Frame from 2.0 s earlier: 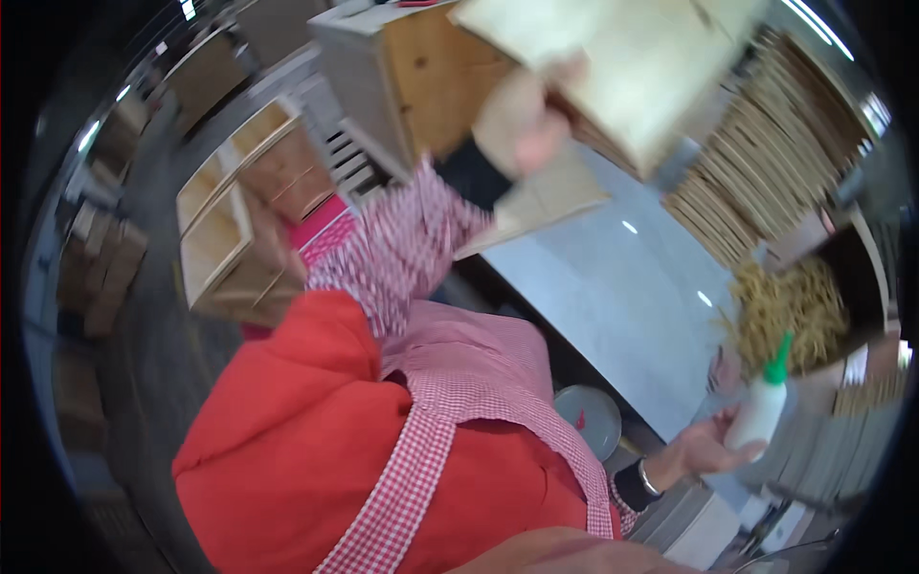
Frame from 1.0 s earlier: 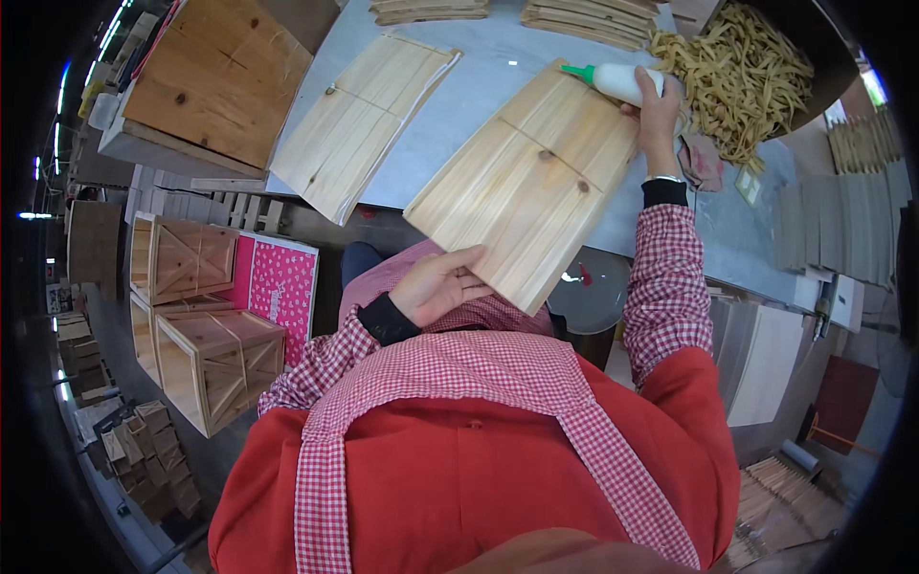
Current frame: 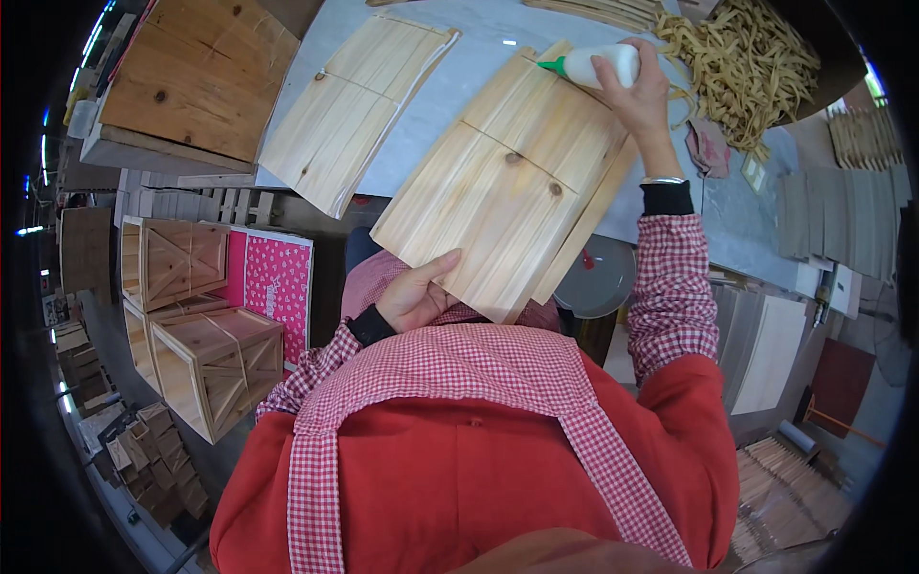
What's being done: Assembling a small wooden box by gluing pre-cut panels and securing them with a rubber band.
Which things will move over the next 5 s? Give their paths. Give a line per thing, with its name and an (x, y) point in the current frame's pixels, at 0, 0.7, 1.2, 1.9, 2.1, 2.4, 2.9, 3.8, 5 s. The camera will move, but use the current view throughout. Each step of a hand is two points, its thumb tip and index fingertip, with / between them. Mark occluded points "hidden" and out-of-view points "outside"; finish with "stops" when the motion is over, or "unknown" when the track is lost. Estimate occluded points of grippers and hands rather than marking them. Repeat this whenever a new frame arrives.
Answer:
white glue bottle with green nozzle: (597, 66) (565, 134) (583, 160) (672, 206) (693, 173) (692, 135) (679, 137) (608, 200) (727, 265)
grooved wooden side panel: (505, 179) (493, 189) (487, 189) (487, 175) (485, 172) (489, 169) (484, 163) (438, 103) hidden
left hand: (455, 255)/(467, 247) (463, 265)/(472, 246) (463, 266)/(471, 247) (412, 232)/(437, 212) (417, 241)/(438, 221) (414, 242)/(439, 224) (414, 237)/(434, 214) (402, 152)/(428, 129) unknown
right hand: (595, 60)/(624, 47) (568, 131)/(598, 111) (583, 157)/(608, 130) (696, 208)/(695, 195) (725, 183)/(715, 175) (718, 134)/(713, 136) (707, 129)/(701, 131) (633, 204)/(648, 182) (773, 322)/(768, 254)

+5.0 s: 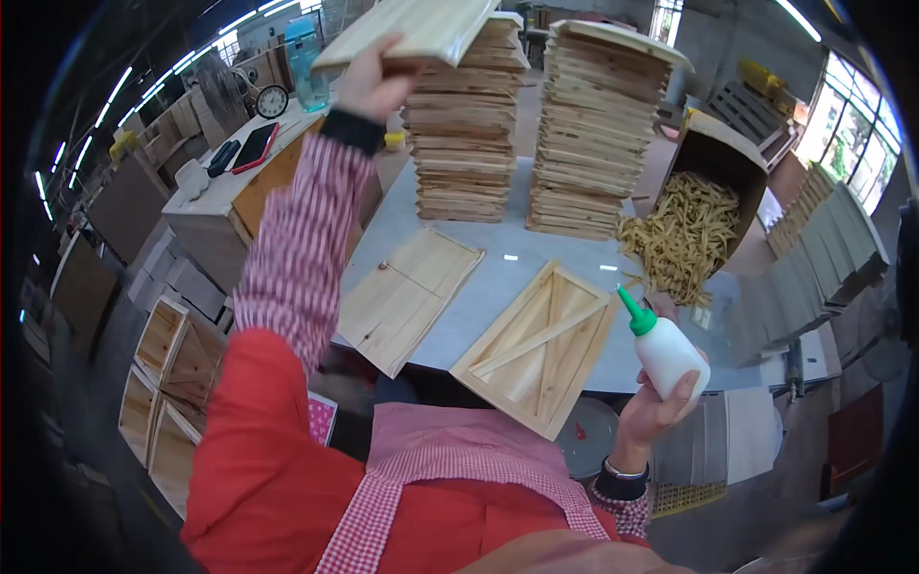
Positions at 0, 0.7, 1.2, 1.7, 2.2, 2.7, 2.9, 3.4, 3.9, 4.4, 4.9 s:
white glue bottle with green nozzle: (666, 354) (633, 289) (674, 293) (567, 273) (596, 285) (560, 317) (532, 316) (590, 340) (569, 331) (616, 361) (633, 284)
grooved wooden side panel: (543, 344) (545, 328) (513, 309) (510, 351) (510, 351) (505, 353) (505, 357) (507, 353) (509, 353) (519, 346) (521, 337)
left hand: (394, 34)/(399, 30) (491, 417)/(490, 404) (495, 391)/(494, 366) (481, 415)/(492, 413) (481, 414)/(490, 414) (486, 406)/(498, 405) (487, 407)/(499, 405) (483, 404)/(496, 402) (483, 406)/(494, 404) (473, 397)/(486, 387) (462, 395)/(476, 387)
right hand: (704, 367)/(693, 339) (651, 285)/(648, 287) (695, 302)/(687, 292) (569, 269)/(586, 261) (594, 282)/(610, 268) (563, 311)/(579, 299) (531, 312)/(549, 298) (588, 337)/(606, 321) (569, 331)/(584, 312) (627, 354)/(636, 345) (639, 276)/(650, 279)

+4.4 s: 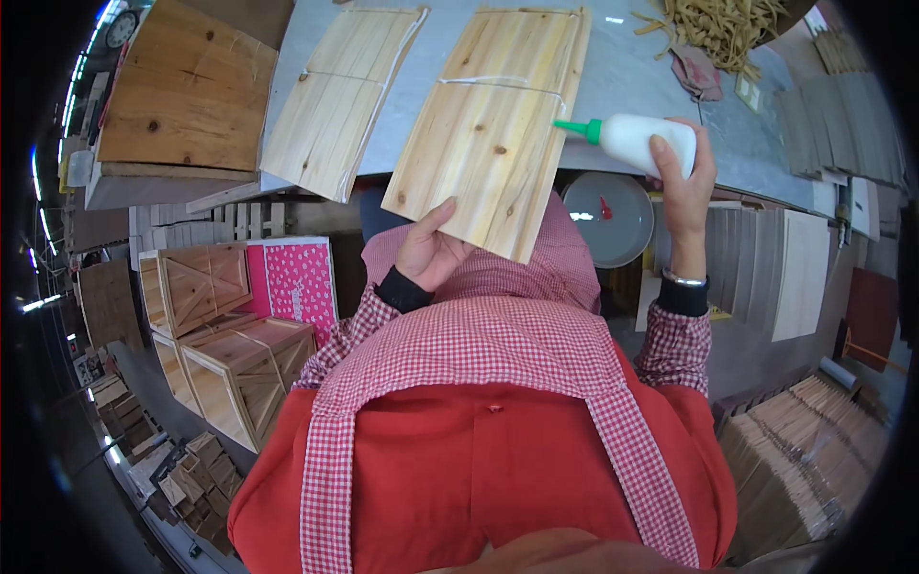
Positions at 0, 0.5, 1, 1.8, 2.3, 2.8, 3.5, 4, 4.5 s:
white glue bottle with green nozzle: (643, 143) (665, 36) (653, 84) (612, 196) (640, 124) (653, 107) (703, 84) (757, 129) (756, 135)
grooved wooden side panel: (491, 126) (486, 117) (484, 111) (473, 86) (476, 81) (476, 80) (457, 93) (447, 91) (436, 79)
left hand: (449, 203)/(469, 184) (435, 204)/(457, 185) (431, 192)/(451, 173) (433, 140)/(455, 119) (430, 152)/(454, 131) (430, 161)/(455, 137) (406, 181)/(427, 158) (399, 183)/(419, 161) (394, 177)/(415, 151)
right hand: (660, 137)/(672, 125) (667, 29)/(683, 37) (659, 74)/(670, 75) (634, 177)/(654, 150) (652, 116)/(676, 101) (647, 103)/(682, 87) (693, 90)/(723, 101) (721, 93)/(734, 95) (703, 92)/(706, 86)

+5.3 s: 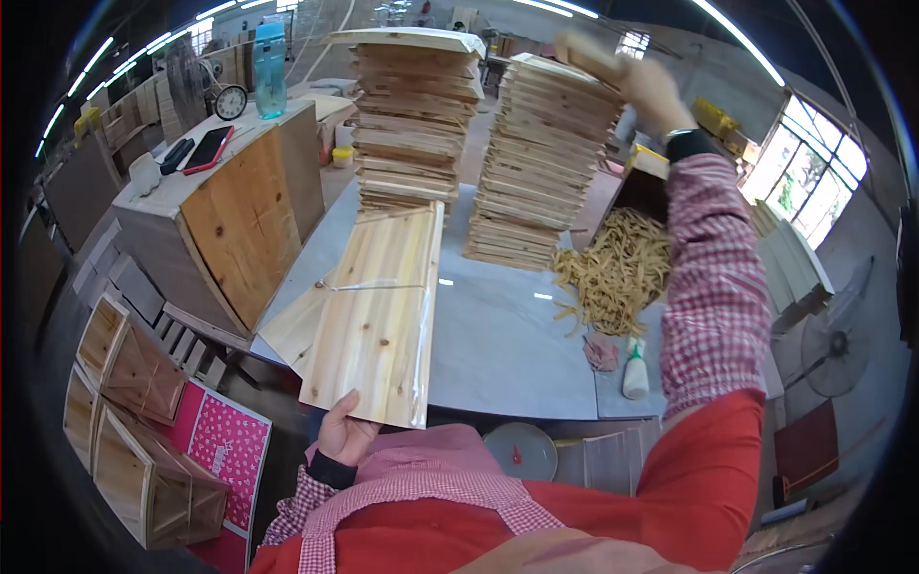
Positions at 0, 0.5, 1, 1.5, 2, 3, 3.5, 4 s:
grooved wooden side panel: (381, 316) (353, 334) (329, 346) (374, 329) (397, 331) (392, 325) (401, 323) (397, 329)
grooved wooden side panel: (592, 57) (647, 231) (470, 370) (459, 364) stops
left hand: (353, 394)/(365, 372) (312, 409)/(324, 379) (329, 411)/(316, 378) (375, 388)/(366, 368) (392, 401)/(386, 392) (371, 396)/(352, 369) (385, 400)/(375, 376) (394, 396)/(383, 406)
right hand: (625, 80)/(623, 64) (713, 309)/(700, 283) (473, 430)/(473, 401) (437, 439)/(440, 395) (433, 442)/(434, 397) (638, 305)/(647, 301) (809, 255)/(810, 256) (663, 223)/(665, 197)

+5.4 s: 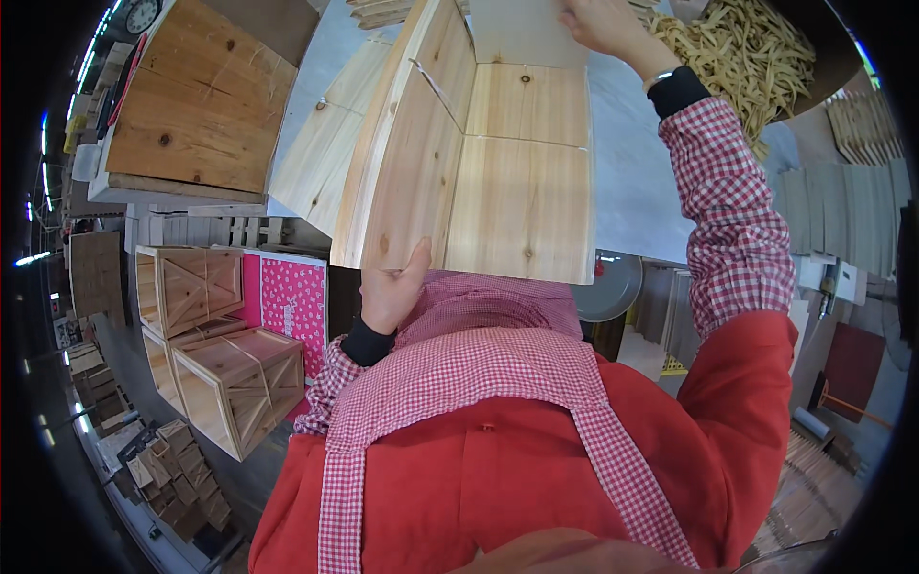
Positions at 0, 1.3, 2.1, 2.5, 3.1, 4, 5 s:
grooved wooden side panel: (405, 146) (423, 140) (426, 163) (426, 163) (426, 163) (426, 163) (419, 175)
thin square divider board: hidden hidden (763, 336) (757, 363) (599, 114) (536, 101) (527, 96)
left hand: (422, 249)/(413, 232) (439, 258)/(420, 231) (638, 356)/(648, 338) (742, 360)/(738, 358) (524, 293)/(539, 276) (388, 290)/(405, 267) (445, 127)/(449, 90)
right hand: (570, 9)/(568, 0) (537, 19)/outside (788, 320)/(796, 332) (770, 335)/(777, 335) (666, 128)/(694, 115) (593, 93)/(616, 67) (566, 88)/(583, 69)

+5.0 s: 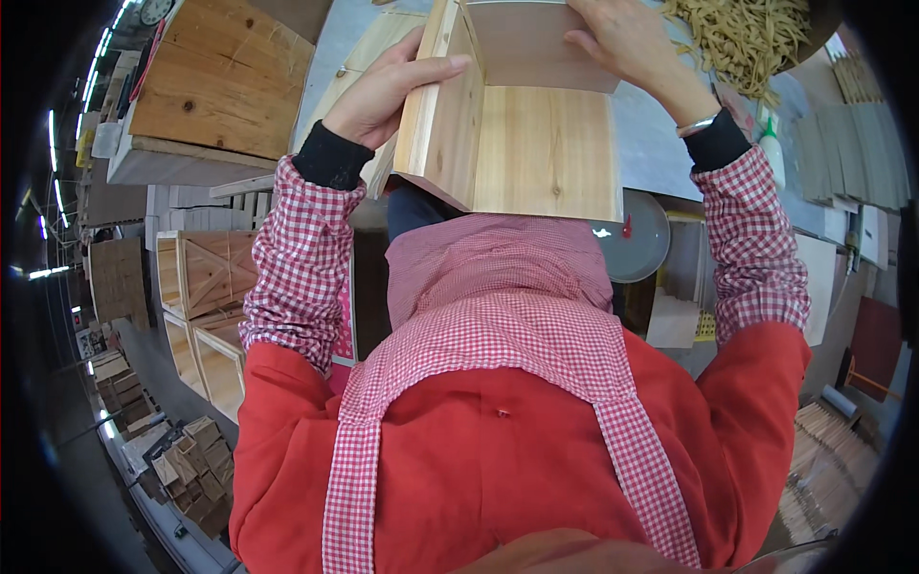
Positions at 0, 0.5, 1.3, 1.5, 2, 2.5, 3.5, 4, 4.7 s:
grooved wooden side panel: hidden hidden hidden hidden hidden (721, 148) (656, 106) (641, 93) (650, 100)
grooved wooden side panel: (442, 108) (442, 92) (445, 70) (445, 70) (445, 70) (445, 70) (449, 77) (439, 87) (441, 85)
right hand: (575, 33)/(588, 14) (563, 34)/(568, 9) (607, 66)/(615, 19) (614, 73)/(637, 10) (793, 53)/(788, 13) (713, 237)/(737, 216) (651, 209)/(664, 166) (637, 221)/(657, 156) (676, 166)/(678, 117)

